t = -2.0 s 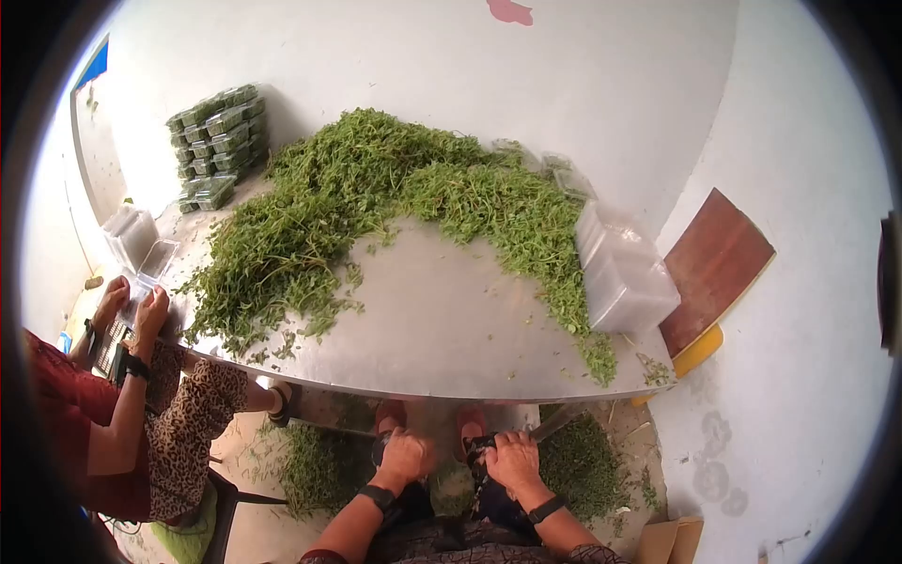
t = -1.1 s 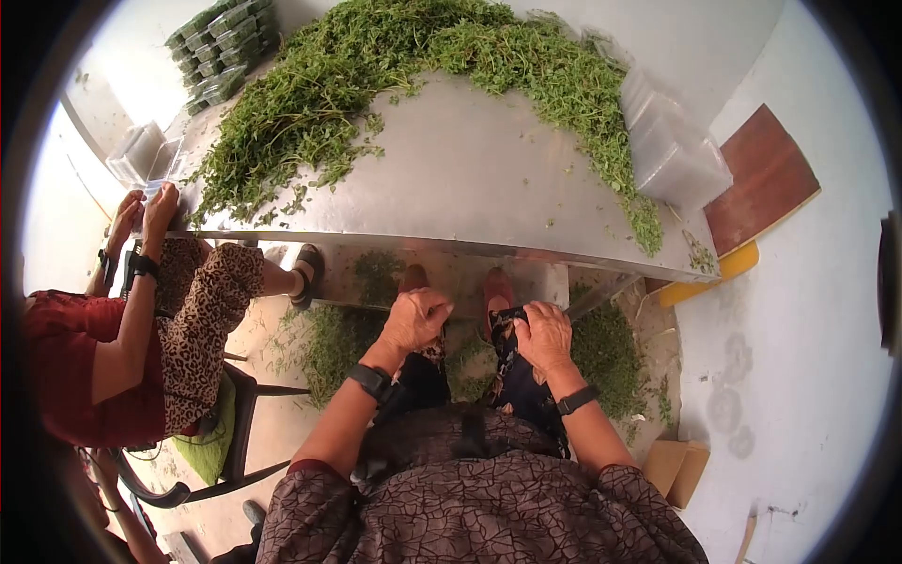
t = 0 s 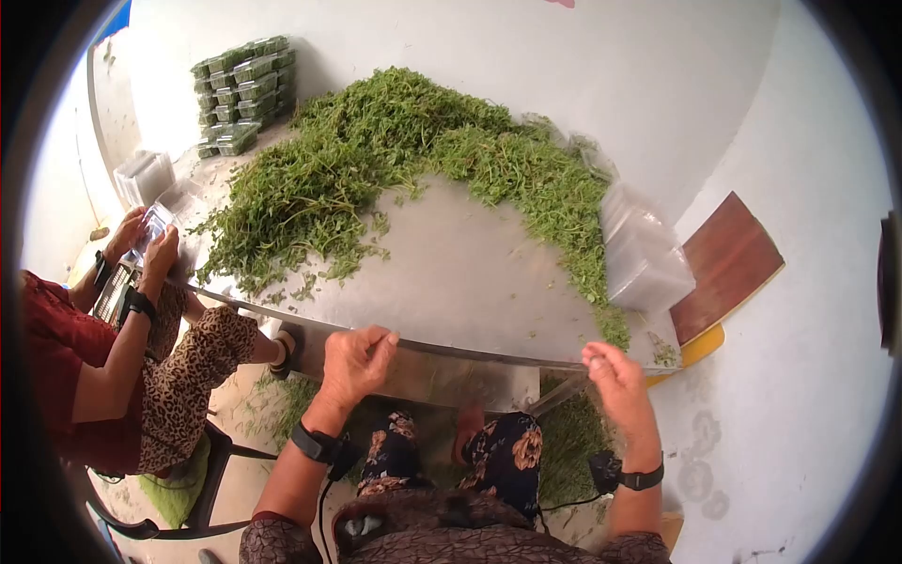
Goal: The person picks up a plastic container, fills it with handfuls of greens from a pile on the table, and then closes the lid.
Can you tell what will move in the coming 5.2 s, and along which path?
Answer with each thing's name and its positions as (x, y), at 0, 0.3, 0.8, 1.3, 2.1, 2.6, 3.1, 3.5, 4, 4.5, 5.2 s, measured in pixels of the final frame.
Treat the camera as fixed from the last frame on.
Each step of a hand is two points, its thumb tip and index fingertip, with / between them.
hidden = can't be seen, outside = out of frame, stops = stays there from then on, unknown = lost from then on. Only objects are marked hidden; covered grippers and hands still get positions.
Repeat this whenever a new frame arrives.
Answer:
heap of leafy greens: (524, 173) (524, 173) (524, 173) (524, 173) (524, 173) (524, 173) (474, 184) (456, 187) (444, 194) (452, 229) (457, 249)
left hand: (392, 337)/(386, 344) (371, 302)/(371, 296) (371, 309)/(366, 293) (368, 318)/(366, 297) (367, 321)/(366, 302) (370, 295)/(366, 271) (367, 302)/(362, 283) (367, 310)/(363, 289) stops
right hand: (591, 360)/(589, 347) (604, 326)/(600, 315) (609, 268)/(603, 265) (573, 192)/(576, 193) (552, 158)/(559, 164) (521, 148)/(537, 147) (486, 173)/(491, 176) (431, 115)/(443, 91) (417, 123)/(431, 103) (441, 179)/(434, 175) (455, 135)/(467, 107)

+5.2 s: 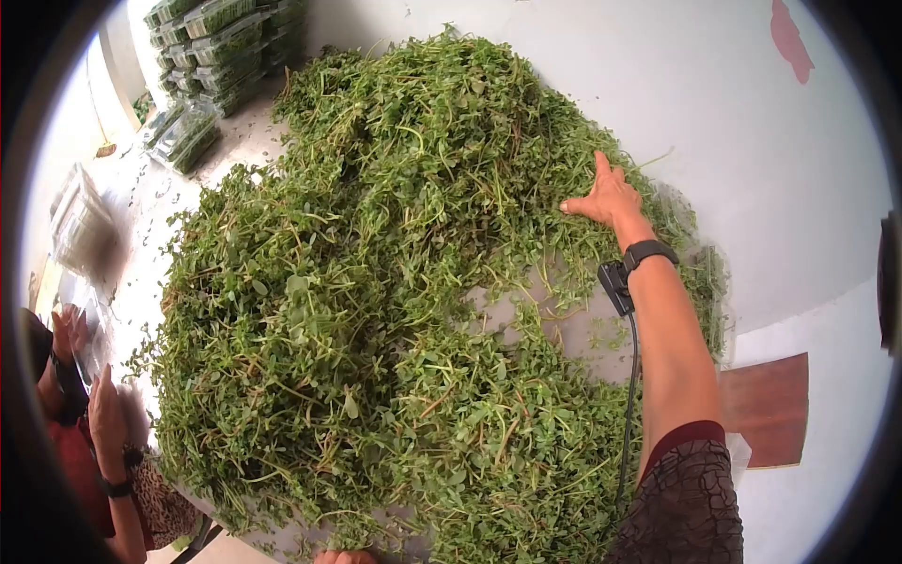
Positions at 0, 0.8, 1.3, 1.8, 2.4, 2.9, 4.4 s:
heap of leafy greens: (505, 430) (534, 427) (525, 447) (512, 458) (514, 473) (587, 479) (587, 479)
right hand: (563, 207)/(595, 153) (596, 357)/(585, 309) (594, 356)/(585, 306) (596, 347)/(589, 312) (592, 347)/(603, 359) (607, 502)/(624, 483) (563, 563)/(549, 554)

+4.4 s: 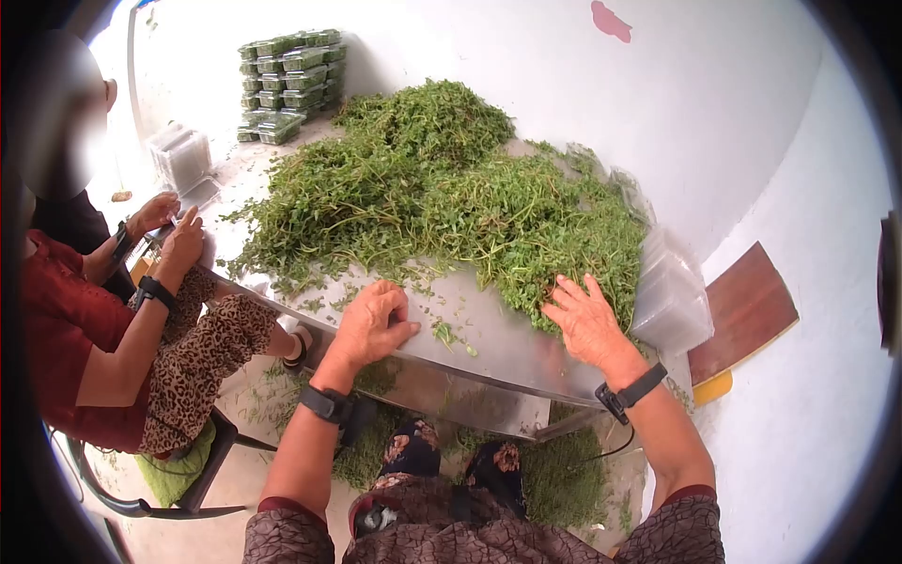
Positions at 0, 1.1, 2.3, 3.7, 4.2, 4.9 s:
right hand: (567, 324)/(548, 309) (546, 357)/(538, 335) (545, 350)/(536, 333) (542, 354)/(534, 338) (546, 359)/(538, 340) (557, 365)/(556, 329)

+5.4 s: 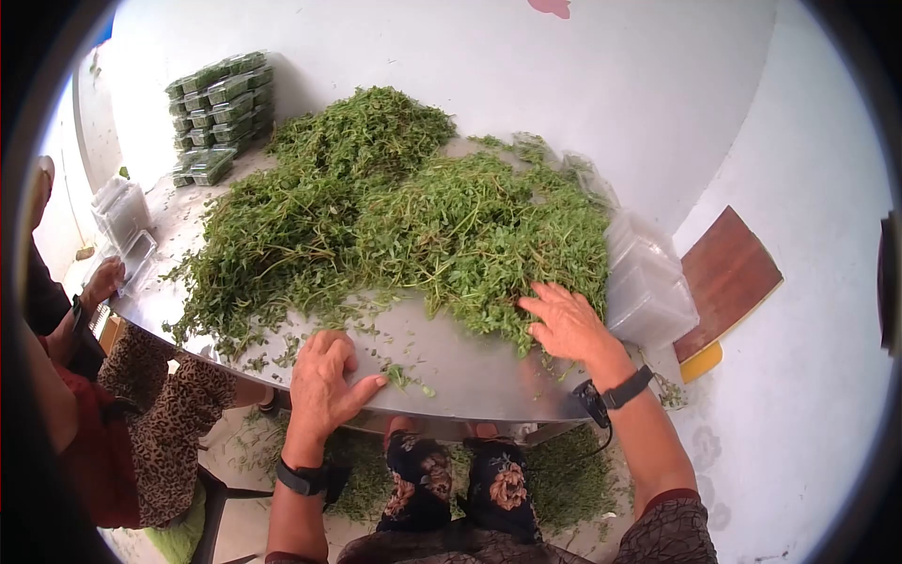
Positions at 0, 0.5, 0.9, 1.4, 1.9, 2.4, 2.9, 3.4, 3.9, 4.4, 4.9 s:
heap of leafy greens: (496, 243) (507, 244) (503, 247) (485, 236) (478, 222) (479, 221) (509, 235) stops
left hand: (382, 383)/(346, 370) (376, 382)/(346, 368) (378, 380)/(347, 369) (381, 386)/(345, 373) (383, 382)/(346, 368) (381, 385)/(345, 369) (377, 385)/(346, 371) (409, 455)/(406, 453) (468, 481)/(461, 477) stops
right hand: (535, 329)/(523, 301) (548, 343)/(534, 310) (545, 374)/(530, 338) (498, 323)/(483, 294) (459, 318)/(448, 298) (423, 256)/(417, 225) (546, 296)/(533, 271) (672, 326)/(675, 304) (670, 319)/(668, 312) (682, 300)/(677, 297) (684, 304)/(677, 301)

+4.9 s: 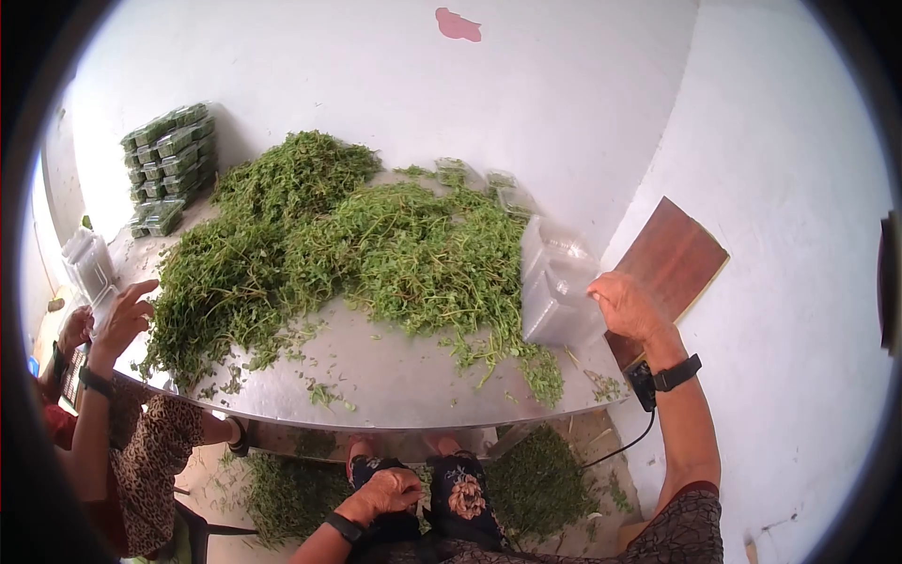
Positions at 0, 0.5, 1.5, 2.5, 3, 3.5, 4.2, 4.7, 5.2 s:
clear plastic clamshell container: (568, 272) (567, 272) (570, 250) (530, 250) (449, 321) (393, 275) (364, 350) (358, 348) (356, 346)
clear plastic clamshell container: (568, 278) (567, 277) (572, 261) (551, 287) (457, 387) (449, 363) (448, 349) (458, 356) (459, 375)
left hand: (422, 498)/(415, 493) (422, 497)/(417, 492) (420, 494)/(418, 490) (425, 508)/(423, 503) (406, 438)/(400, 399) (379, 408)/(371, 369) (361, 400)/(359, 379) (340, 376)/(335, 353) (329, 373)/(322, 347)
right hand: (599, 297)/(592, 295) (600, 300)/(594, 296) (609, 224)/(614, 220) (606, 264)/(607, 246) (524, 359)/(513, 344) (473, 371)/(464, 364) (413, 406)/(402, 393) (405, 416)/(391, 400) (481, 406)/(486, 371)

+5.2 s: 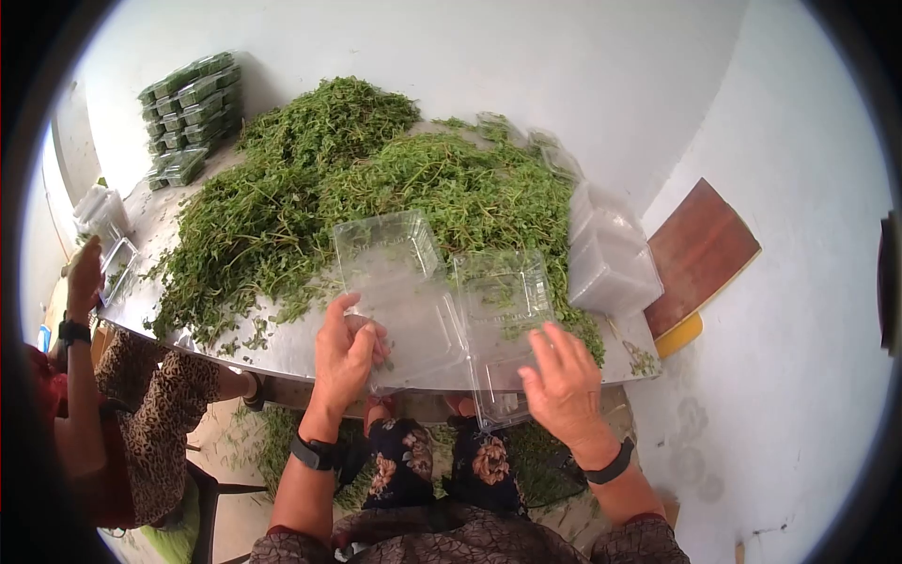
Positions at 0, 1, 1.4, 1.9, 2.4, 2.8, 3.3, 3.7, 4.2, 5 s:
clear plastic clamshell container: (397, 299) (400, 301) (403, 301) (405, 299) (390, 301) (386, 293) (407, 309) (412, 308) (419, 296) (404, 298)
clear plastic clamshell container: (507, 336) (587, 280) (637, 193) (621, 233) stops
left hand: (367, 327)/(359, 299) (366, 330)/(358, 299) (368, 329)/(363, 300) (370, 327)/(364, 301) (361, 320)/(331, 285) (365, 320)/(348, 283) (395, 357)/(393, 305) (387, 351)/(382, 327) (399, 355)/(412, 308) (379, 346)/(375, 328)
right hand: (527, 370)/(538, 333) (641, 299)/(646, 281) (674, 222)/(678, 211) (662, 250)/(671, 241) (558, 340)/(567, 314) (504, 358)/(506, 341) (508, 359)/(506, 351) stops

